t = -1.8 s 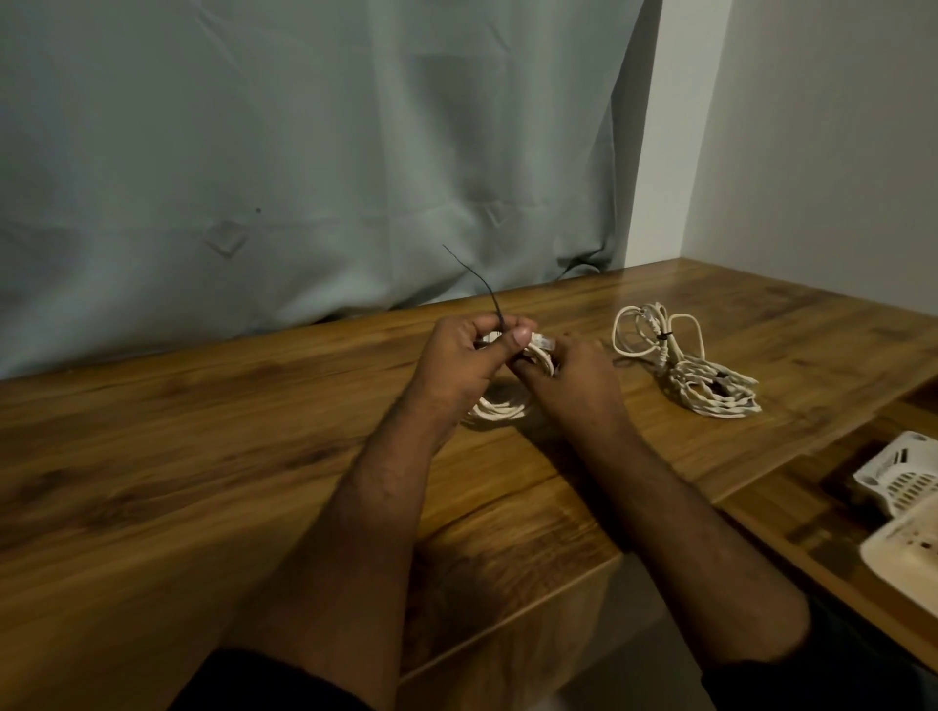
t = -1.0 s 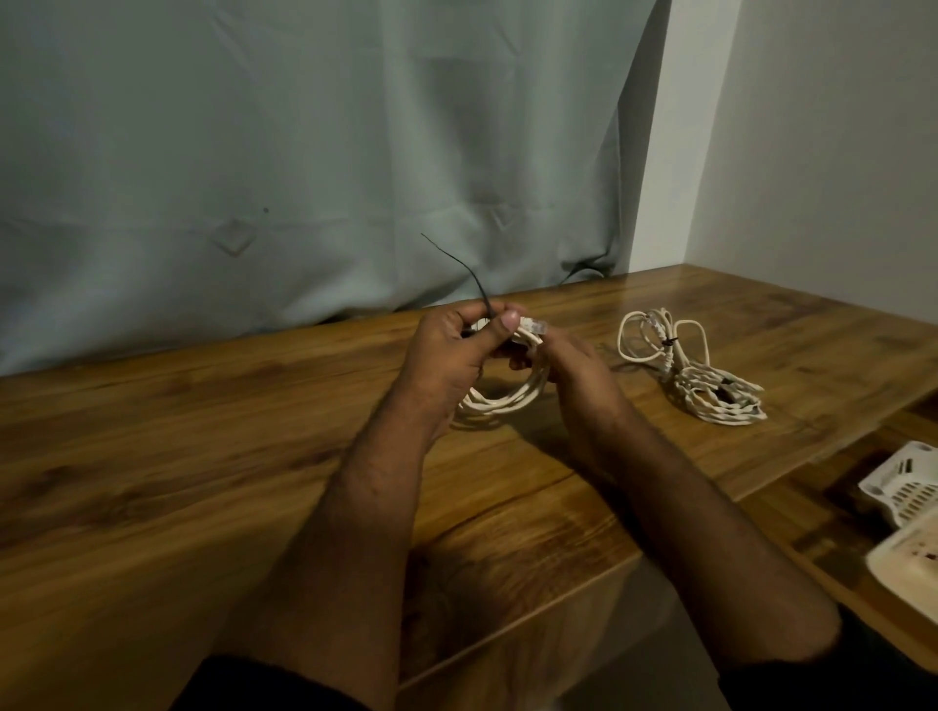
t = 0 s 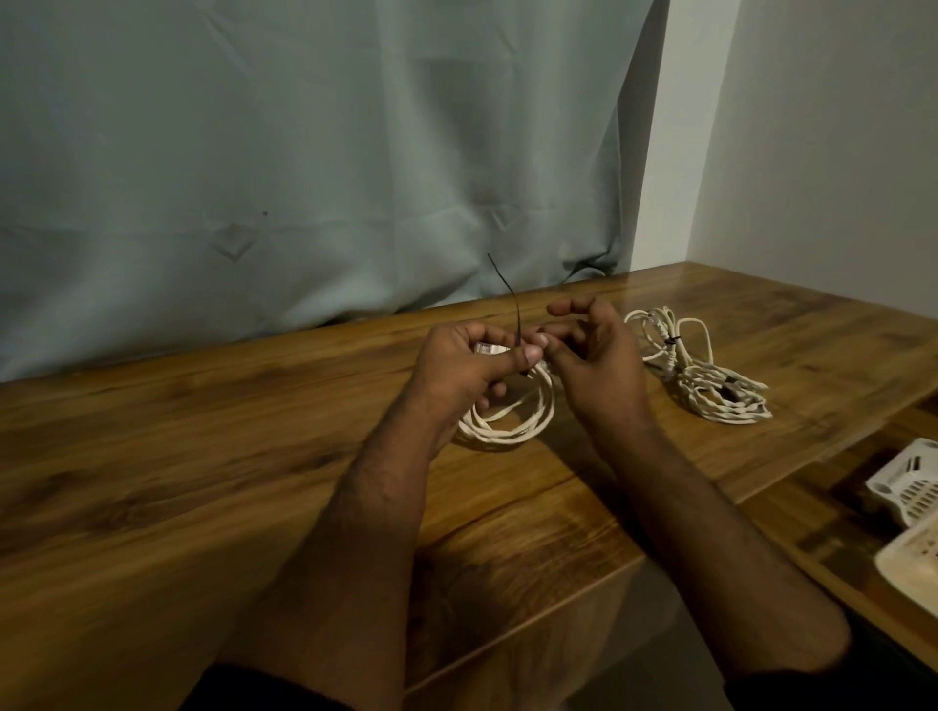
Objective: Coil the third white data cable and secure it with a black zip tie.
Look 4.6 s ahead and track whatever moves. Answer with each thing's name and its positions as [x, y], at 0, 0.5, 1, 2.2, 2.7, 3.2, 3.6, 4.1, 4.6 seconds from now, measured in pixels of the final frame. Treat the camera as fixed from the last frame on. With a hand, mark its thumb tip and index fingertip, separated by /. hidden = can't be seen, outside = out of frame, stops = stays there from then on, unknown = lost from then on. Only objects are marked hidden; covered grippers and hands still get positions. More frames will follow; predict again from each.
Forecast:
coiled white data cable: [507, 402] [515, 410] [517, 417] [506, 409] [513, 408] [485, 390] [483, 373] [483, 408] [515, 399]
black zip tie: [520, 340] [530, 359] [537, 364] [515, 348] [522, 361] [481, 348] [480, 341] [484, 350] [518, 348]
left hand: [541, 353]/[523, 348] [537, 341]/[530, 354] [538, 357]/[544, 355] [515, 328]/[503, 356] [524, 324]/[526, 347] [472, 309]/[483, 340] [458, 306]/[474, 328] [477, 312]/[483, 350] [520, 328]/[513, 327]
right hand: [538, 337]/[549, 309] [543, 336]/[540, 325] [548, 343]/[543, 326] [522, 358]/[511, 338] [524, 367]/[518, 364] [512, 343]/[506, 353] [472, 401]/[451, 375] [498, 357]/[485, 344] [538, 325]/[535, 304]

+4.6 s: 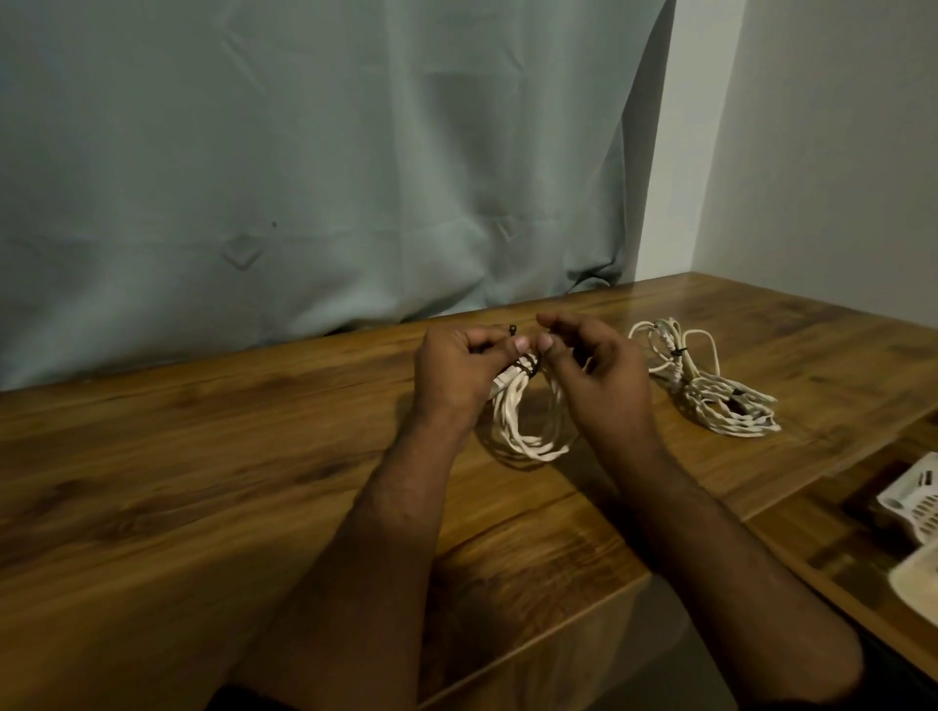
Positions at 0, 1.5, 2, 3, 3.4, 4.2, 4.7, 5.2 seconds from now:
coiled white data cable: [522, 410] [535, 414] [535, 414] [540, 410] [532, 417] [527, 400] [519, 378] [523, 396]
black zip tie: [525, 359] [533, 353] [533, 353] [541, 358] [536, 358] [527, 358] [542, 349] [543, 344]
left hand: [526, 339]/[520, 338] [533, 349]/[527, 346] [530, 347]/[534, 343] [540, 349]/[549, 340] [576, 351]/[563, 356] [539, 366]/[555, 345] [544, 358]/[560, 328] [545, 353]/[552, 342]
right hand: [545, 336]/[542, 315] [541, 347]/[542, 336] [540, 349]/[541, 341] [549, 339]/[544, 335] [549, 337]/[543, 333] [541, 335]/[543, 345] [565, 329]/[555, 335] [570, 324]/[557, 340]

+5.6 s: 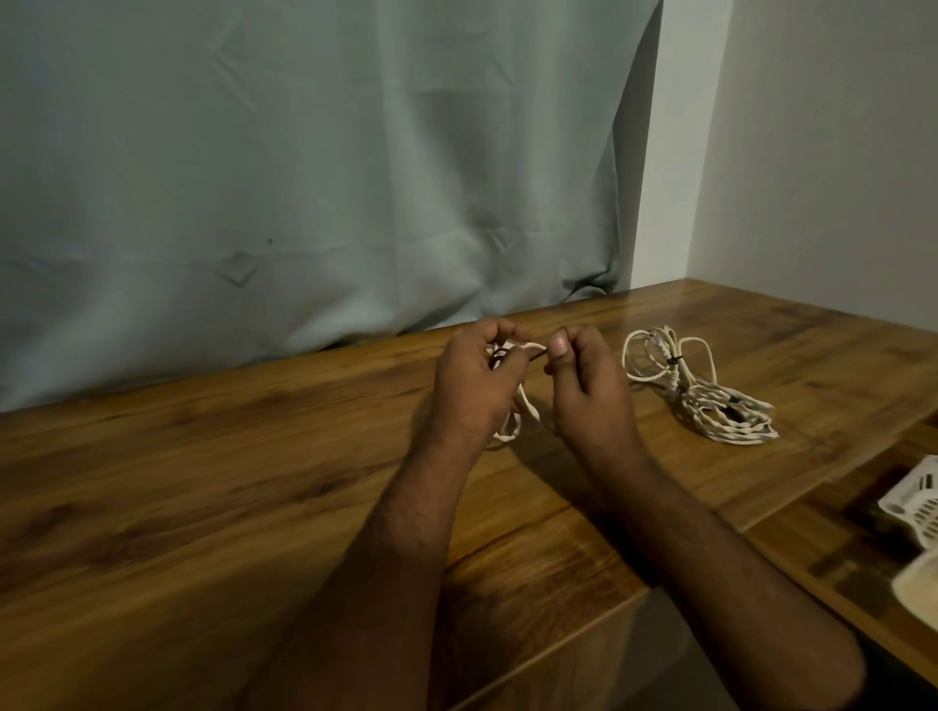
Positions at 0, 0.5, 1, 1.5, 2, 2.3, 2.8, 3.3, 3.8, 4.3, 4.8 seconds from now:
coiled white data cable: [511, 393] [530, 378] [535, 384] [515, 376] [524, 361] [543, 362] [523, 363] [508, 365] [528, 359] stops
black zip tie: [533, 356] [544, 350] [549, 353] [506, 351] [517, 340] [537, 346] [513, 350] [497, 353] [521, 346] stops
left hand: [526, 347]/[529, 337] [526, 351]/[518, 334] [538, 361]/[520, 347] [525, 358]/[503, 349] [521, 351]/[512, 334] [545, 359]/[531, 336] [533, 359]/[506, 340] [510, 359]/[488, 347] [520, 361]/[513, 342] stops
right hand: [556, 336]/[547, 351] [585, 320]/[572, 334] [589, 325]/[577, 334] [548, 335]/[534, 350] [546, 337]/[567, 314] [570, 331]/[582, 323] [529, 360]/[529, 345] [514, 375]/[505, 358] [542, 356]/[545, 334] [535, 362]/[535, 349] [536, 361]/[535, 351]

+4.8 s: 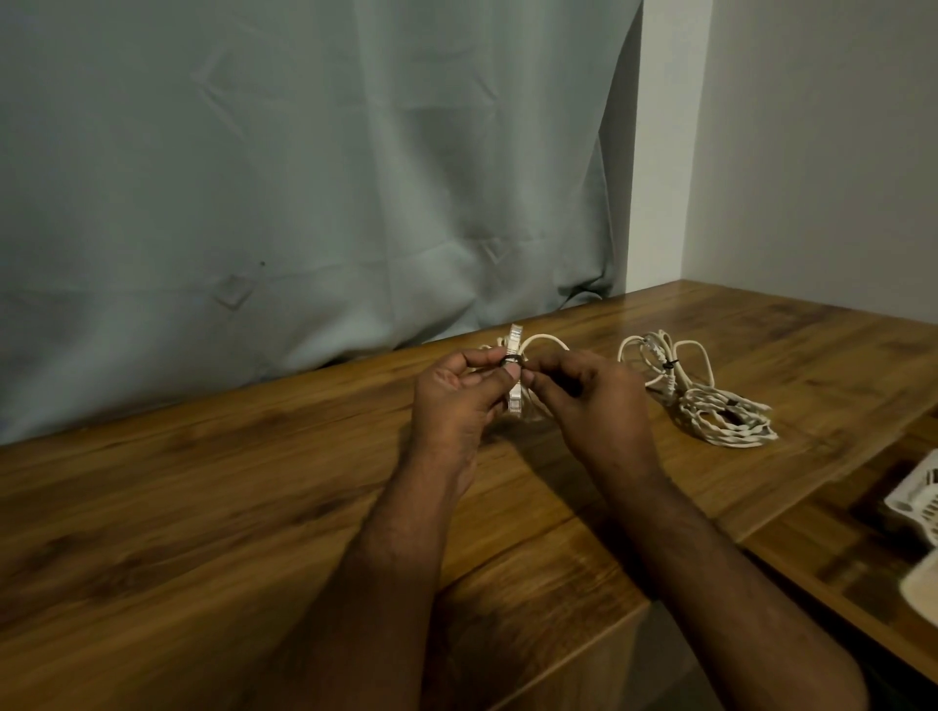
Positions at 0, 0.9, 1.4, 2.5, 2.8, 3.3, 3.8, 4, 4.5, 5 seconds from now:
coiled white data cable: [520, 372] [522, 371] [529, 375] [528, 388] [525, 400] [524, 410] [521, 413] [519, 411] [516, 401] [520, 398]
black zip tie: [514, 359] [518, 360] [527, 361] [528, 371] [525, 374] [530, 371] [523, 373] [515, 377] [518, 361] [519, 358]
left hand: [518, 371]/[508, 358] [521, 374]/[510, 356] [520, 375]/[515, 358] [526, 379]/[526, 363] [526, 381]/[519, 361] [527, 375]/[523, 361] [521, 380]/[515, 365] [521, 392]/[514, 368] [524, 373]/[518, 355] [533, 377]/[519, 355]
right hand: [529, 373]/[527, 362] [531, 370]/[531, 361] [531, 371]/[539, 361] [540, 359]/[540, 343] [537, 367]/[536, 367] [544, 353]/[542, 378] [541, 367]/[530, 370] [529, 379]/[526, 383] [535, 363]/[539, 350] [561, 347]/[567, 358]

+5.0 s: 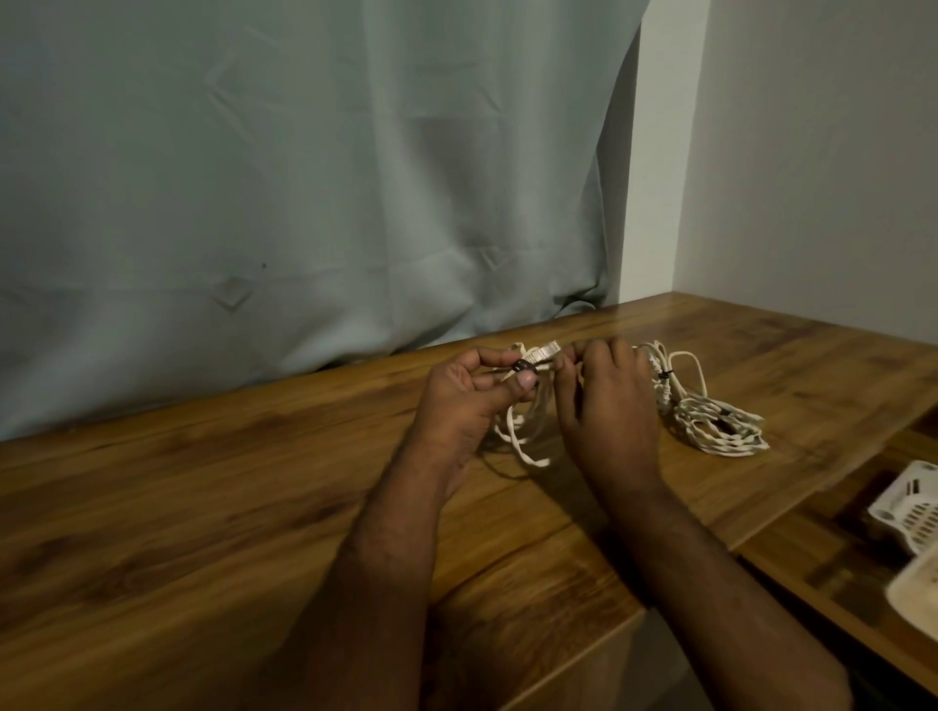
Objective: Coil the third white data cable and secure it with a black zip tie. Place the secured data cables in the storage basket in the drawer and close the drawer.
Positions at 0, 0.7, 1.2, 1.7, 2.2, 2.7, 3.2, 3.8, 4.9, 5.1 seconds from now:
coiled white data cable: [523, 405] [511, 421] [551, 430] [656, 503] [797, 580] outside outside outside stops
black zip tie: [523, 365] [510, 373] [536, 373] [589, 429] [640, 448] outside outside hidden hidden hidden
coiled white cable with black tie: [721, 427] [721, 427] [721, 427] [721, 427] [721, 427] [721, 427] [721, 427] [721, 427] [734, 428] [770, 446]
left hand: [536, 384]/[523, 362] [512, 381]/[506, 376] [532, 377]/[535, 376] [574, 414]/[592, 427] [630, 476]/[629, 457] outside outside [794, 504]/[780, 479] [706, 437]/[697, 395] [776, 468]/[769, 458]
right hand: [564, 355]/[569, 366] [537, 371]/[539, 374] [549, 367]/[569, 343] [615, 417]/[603, 433] [691, 456]/[674, 477] outside outside [871, 502]/[857, 478] [742, 485]/[725, 468] [784, 525]/[757, 483]

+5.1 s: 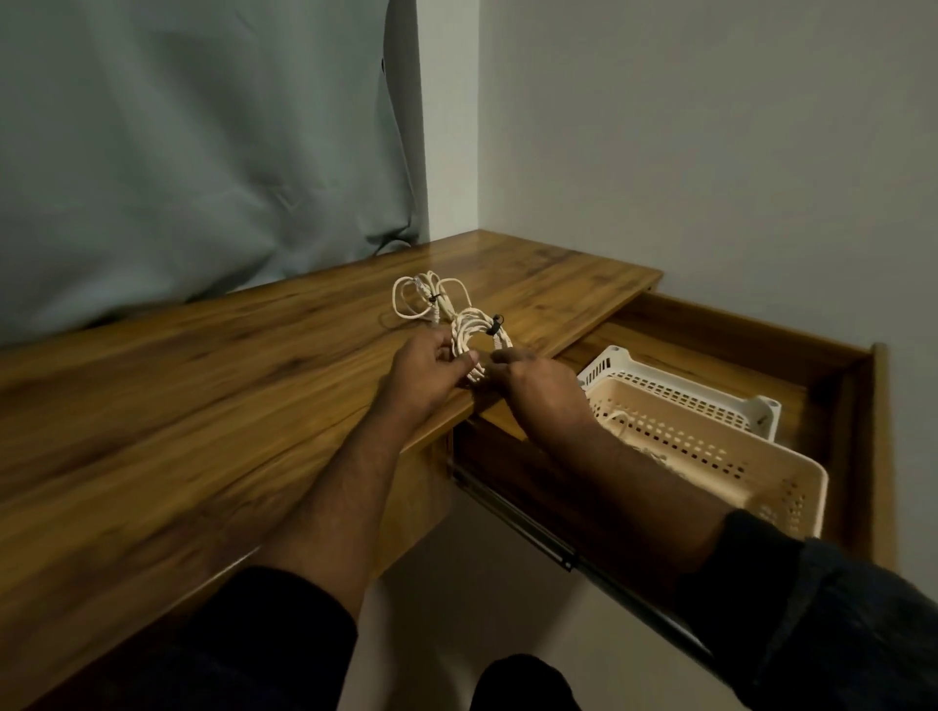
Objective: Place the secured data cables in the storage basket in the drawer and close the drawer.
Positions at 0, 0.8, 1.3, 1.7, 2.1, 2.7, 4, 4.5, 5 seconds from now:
coiled white cable with black tie: [479, 343] [717, 461] [713, 491] stops
bow-shaped white cable bundle: [431, 296] [431, 296] [431, 296] [431, 296] [431, 296] [420, 282] [690, 398] [697, 394] [708, 374]
left hand: [480, 357]/[476, 351] [692, 431]/[669, 416] [660, 424]/[646, 401] [583, 384]/[569, 354] [420, 360]/[398, 335] [418, 294]/[389, 273] [698, 401]/[671, 388] [722, 395]/[682, 363] [722, 390]/[702, 361]
right hand: [486, 395]/[474, 371] [735, 442]/[721, 426] [720, 472]/[708, 457] [603, 395]/[600, 379] [450, 357]/[454, 332] [413, 290]/[427, 300] [715, 392]/[714, 411] [733, 397]/[741, 407] [774, 384]/[771, 388]

